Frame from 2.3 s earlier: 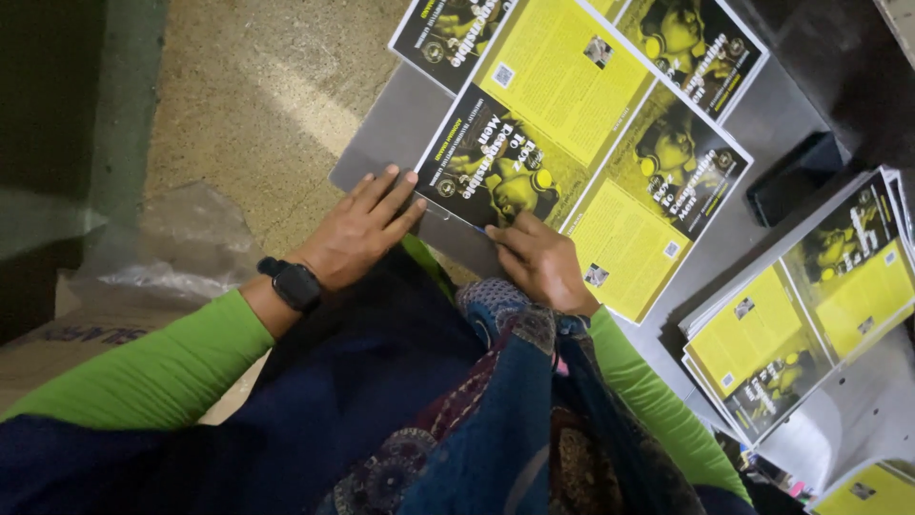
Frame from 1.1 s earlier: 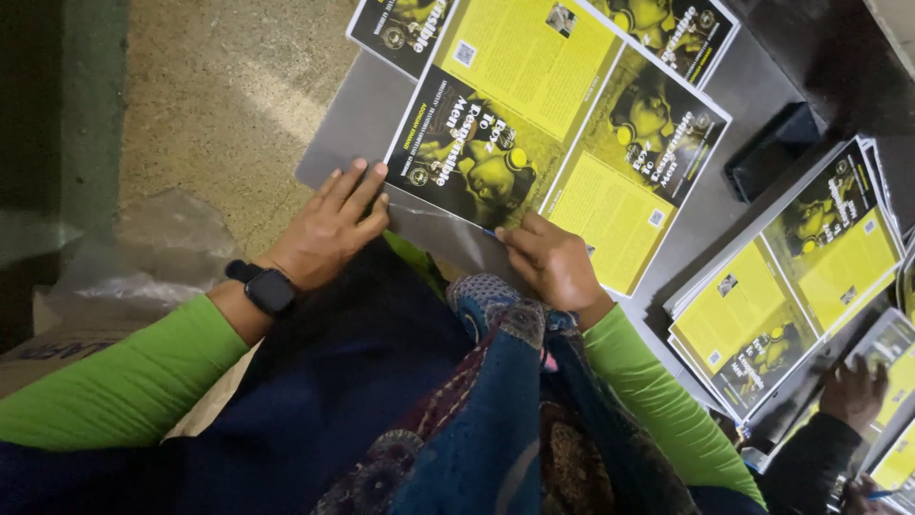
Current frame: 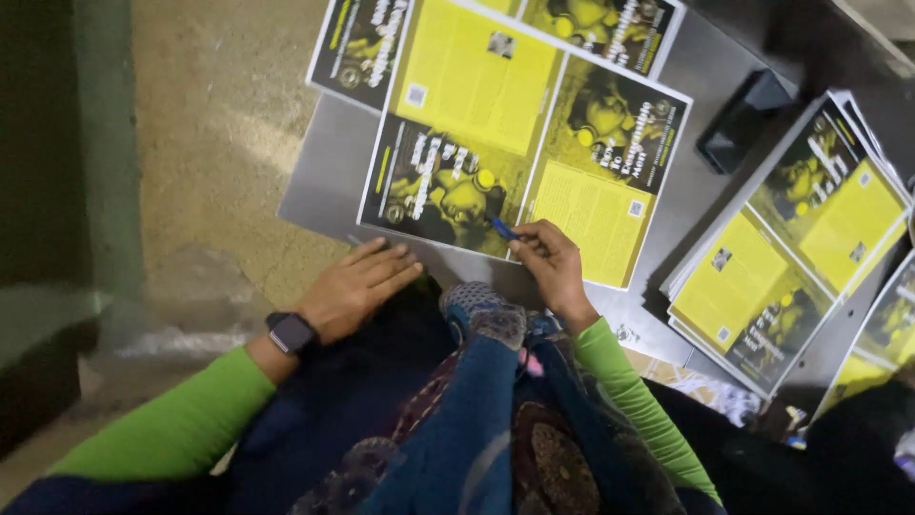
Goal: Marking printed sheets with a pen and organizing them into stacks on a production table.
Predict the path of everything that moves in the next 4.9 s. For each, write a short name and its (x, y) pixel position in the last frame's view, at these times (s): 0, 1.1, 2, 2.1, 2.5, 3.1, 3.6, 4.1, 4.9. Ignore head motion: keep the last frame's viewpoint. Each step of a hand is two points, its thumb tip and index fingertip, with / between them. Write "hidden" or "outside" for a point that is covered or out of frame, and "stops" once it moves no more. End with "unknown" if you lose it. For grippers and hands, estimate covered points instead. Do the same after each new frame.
blue pen-like cutter: (508, 233) (718, 352) (482, 206) (443, 213) (424, 221) (451, 227) (508, 241) (569, 255) (656, 274)
yellow and black printed sheet: (523, 143) (397, 263) (439, 288) (442, 294) (418, 294) (427, 289) (433, 291) (452, 293) (441, 292)
left hand: (395, 286)/(423, 261) (52, 25)/outside (349, 220)/(341, 179) (346, 230)/(338, 190) (389, 254)/(396, 226) (418, 260)/(400, 219) (446, 271)/(403, 217) stops
right hand: (514, 242)/(515, 230) (659, 353)/(693, 347) (474, 212)/(470, 192) (442, 222)/(434, 204) (429, 225)/(413, 213) (455, 233)/(444, 227) (511, 248)/(504, 242) (572, 260)/(565, 257) (657, 280)/(648, 268)

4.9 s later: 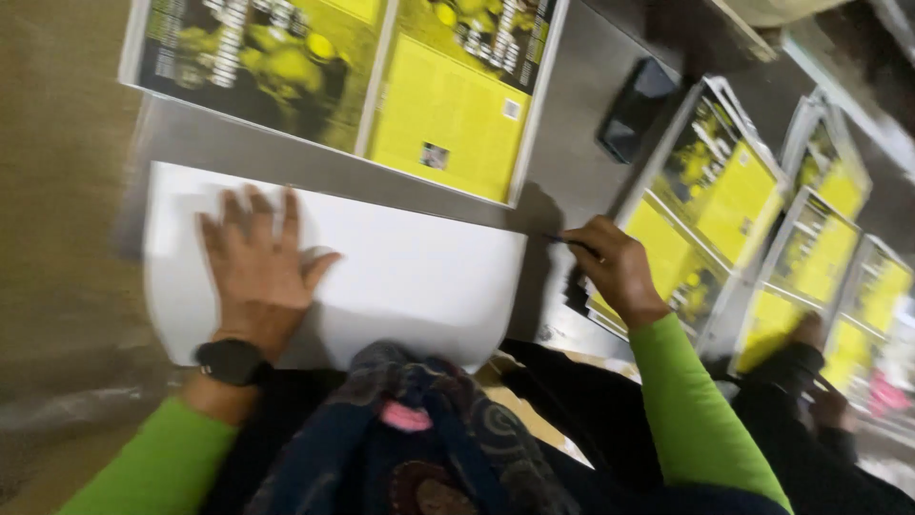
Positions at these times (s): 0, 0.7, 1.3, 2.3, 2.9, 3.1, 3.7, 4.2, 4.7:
blue pen-like cutter: (569, 242) (268, 187) (274, 198) (348, 203) (363, 268) (405, 258) (402, 258) (402, 255) (450, 226)
yellow and black printed sheet: (336, 279) (314, 285) (257, 309) (208, 328) (190, 349) (180, 341) (186, 364) (193, 355) (176, 352)
left hand: (339, 253)/(286, 190) (176, 291)/(153, 284) (73, 317)/(62, 313) (19, 313)/(5, 305) (6, 324)/(5, 320) (8, 319)/(7, 314) (112, 325)/(93, 315) (120, 322)/(105, 307) (104, 316)/(83, 303)
right hand: (570, 247)/(561, 235) (247, 220)/(244, 188) (269, 233)/(265, 217) (301, 245)/(312, 221) (352, 298)/(361, 294) (395, 288)/(394, 278) (379, 294)/(381, 289) (377, 292)/(378, 281) (412, 259)/(421, 246)

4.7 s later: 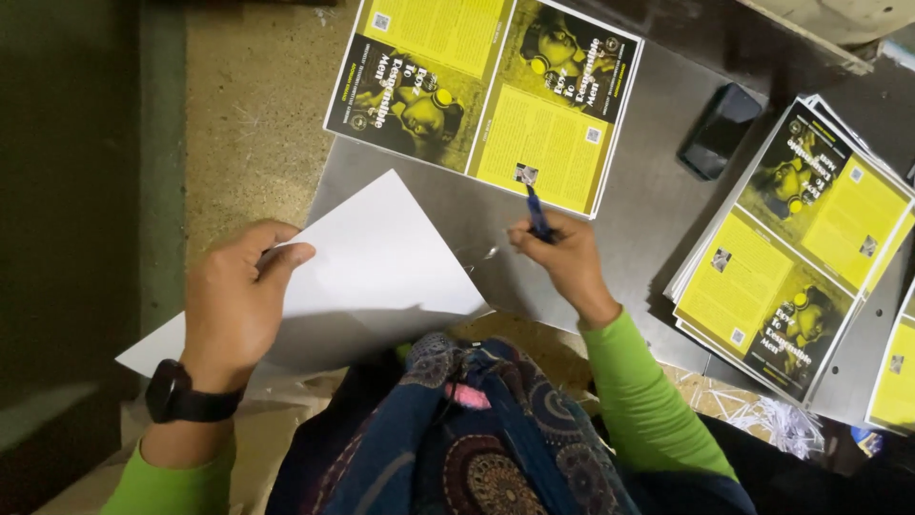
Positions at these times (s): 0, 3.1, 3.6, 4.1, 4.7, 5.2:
blue pen-like cutter: (536, 213) (649, 406) (728, 336) (788, 365) (753, 407) (795, 409)
yellow and black printed sheet: (343, 282) hidden (562, 227) (805, 205) (760, 239) (733, 239)
right hand: (504, 239)/(512, 229) (640, 409)/(641, 382) (696, 331)/(665, 305) (747, 336)/(764, 347) (727, 371)/(740, 387) (764, 371)/(778, 384)

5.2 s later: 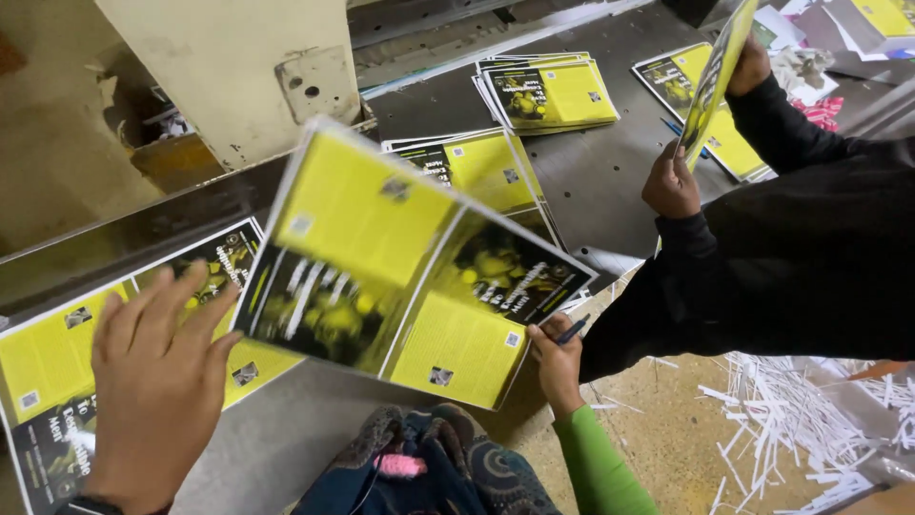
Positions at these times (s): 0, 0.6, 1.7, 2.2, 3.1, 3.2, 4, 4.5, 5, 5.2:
blue pen-like cutter: (570, 332) (620, 322) (589, 305) (590, 285) (633, 360) (603, 382) (601, 359) (610, 415) (591, 402) (577, 386)
yellow and black printed sheet: (415, 279) (390, 265) hidden hidden (435, 333) (431, 370) (477, 195) (466, 228) (476, 231) (476, 231)
left hand: (231, 338)/(231, 292) (257, 274)/(267, 270) unknown
right hand: (531, 328)/(544, 328) (584, 312)/(586, 305) (565, 307)/(587, 299) (553, 304)/(588, 292) (589, 346)/(597, 346) (557, 380)/(566, 373) (571, 349)/(564, 341) (577, 407)/(572, 397) (557, 405)/(553, 394) (544, 392)/(539, 382)

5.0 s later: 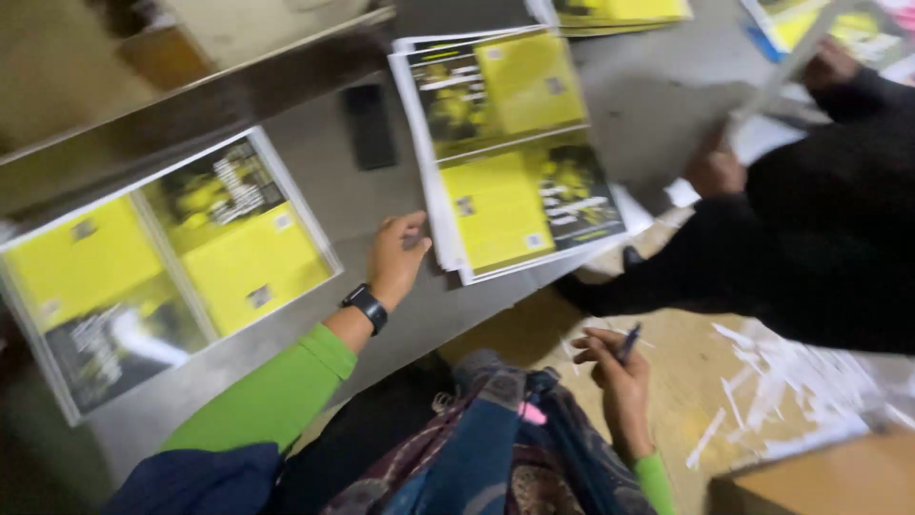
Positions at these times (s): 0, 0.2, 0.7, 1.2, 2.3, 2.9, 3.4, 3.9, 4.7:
blue pen-like cutter: (628, 343) (614, 326) (454, 302) (362, 257) (326, 242) (325, 244) (327, 247) (328, 247) (334, 245)
yellow and black printed sheet: (172, 272) (172, 272) (172, 272) (161, 268) (158, 264) (156, 268) (149, 268) (155, 268) (165, 263)
left hand: (426, 242)/(425, 218) (315, 282)/(312, 270) (202, 351)/(174, 319) (79, 370)/(43, 355) (69, 366)/(51, 367) (34, 375)/(35, 362) (9, 378)/(27, 374) (24, 378)/(36, 375) (50, 364)/(31, 361)
right hand: (591, 343)/(586, 332) (578, 329)/(573, 318) (427, 324)/(417, 312) (335, 269)/(337, 257) (303, 268)/(309, 249) (308, 278)/(309, 253) (312, 281)/(315, 252) stops

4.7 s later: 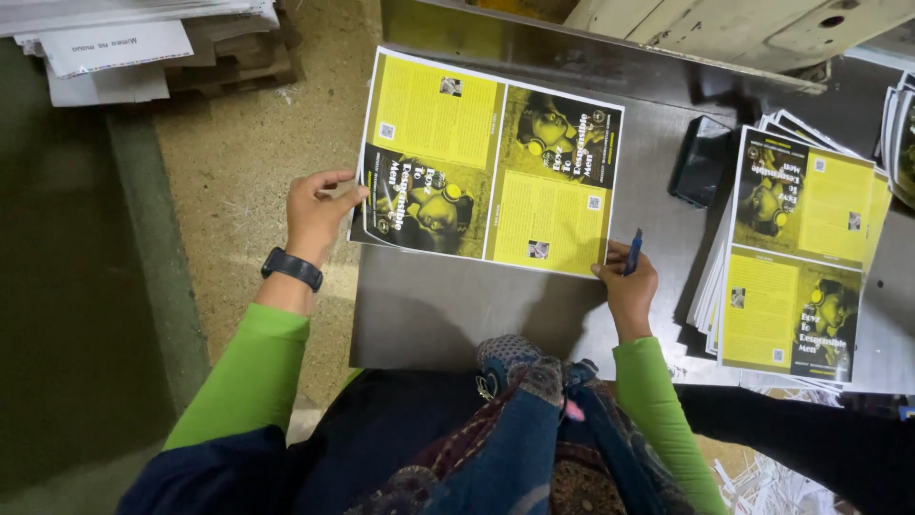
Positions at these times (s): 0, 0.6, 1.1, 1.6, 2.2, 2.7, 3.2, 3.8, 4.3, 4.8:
blue pen-like cutter: (632, 253) (623, 272) (661, 332) (798, 306) (613, 280) (603, 281) (416, 301) (405, 297) (428, 302) (479, 310)
yellow and black printed sheet: (492, 169) (487, 159) (385, 203) (409, 254) (480, 338) (477, 354) stops
left hand: (369, 192)/(350, 176) (363, 186)/(365, 166) (199, 175)/(189, 90) (255, 244)/(199, 258) (375, 322)/(337, 301) (457, 359)/(434, 313) (442, 369)/(407, 316) (443, 366)/(406, 314) (444, 357)/(408, 313) (449, 352)/(412, 301)
right hand: (590, 269)/(611, 248) (583, 272)/(610, 249) (623, 290)/(630, 288) (706, 301)/(725, 291) (596, 304)/(599, 293) (598, 295)/(592, 271) (414, 306)/(401, 298) (405, 303)/(390, 295) (432, 307)/(419, 300) (479, 313)/(467, 306)

